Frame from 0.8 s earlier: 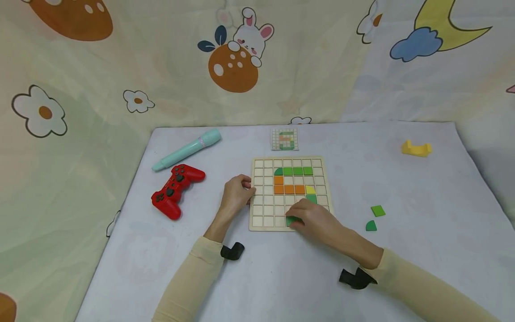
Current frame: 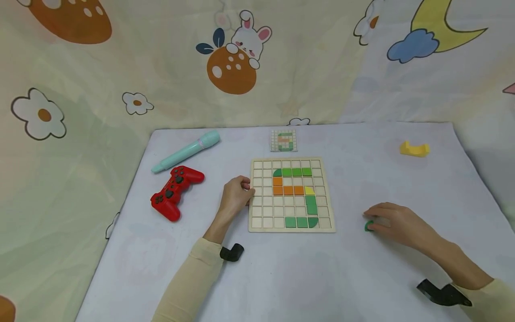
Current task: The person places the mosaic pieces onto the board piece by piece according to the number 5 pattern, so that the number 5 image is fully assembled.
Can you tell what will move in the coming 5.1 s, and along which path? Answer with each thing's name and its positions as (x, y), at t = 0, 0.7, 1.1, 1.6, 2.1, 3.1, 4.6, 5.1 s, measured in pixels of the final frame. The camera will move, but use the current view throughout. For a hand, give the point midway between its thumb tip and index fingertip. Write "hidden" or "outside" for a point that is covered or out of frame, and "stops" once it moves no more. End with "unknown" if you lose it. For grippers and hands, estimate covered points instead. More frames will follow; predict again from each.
dark green quarter-circle mosaic piece: (369, 225) (366, 223) (336, 205) (285, 220) (279, 223) stops
right hand: (370, 224) (369, 227) (338, 209) (286, 223) (279, 227) (279, 227) (289, 217) (355, 201)

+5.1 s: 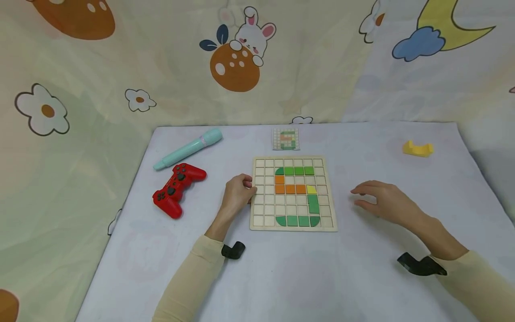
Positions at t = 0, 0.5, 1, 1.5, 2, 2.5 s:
light green square mosaic piece: (379, 211) (379, 211) (365, 205) (297, 206) (281, 210) (280, 210)
right hand: (358, 201) (383, 216) (369, 208) (299, 209) (279, 214) (283, 212)

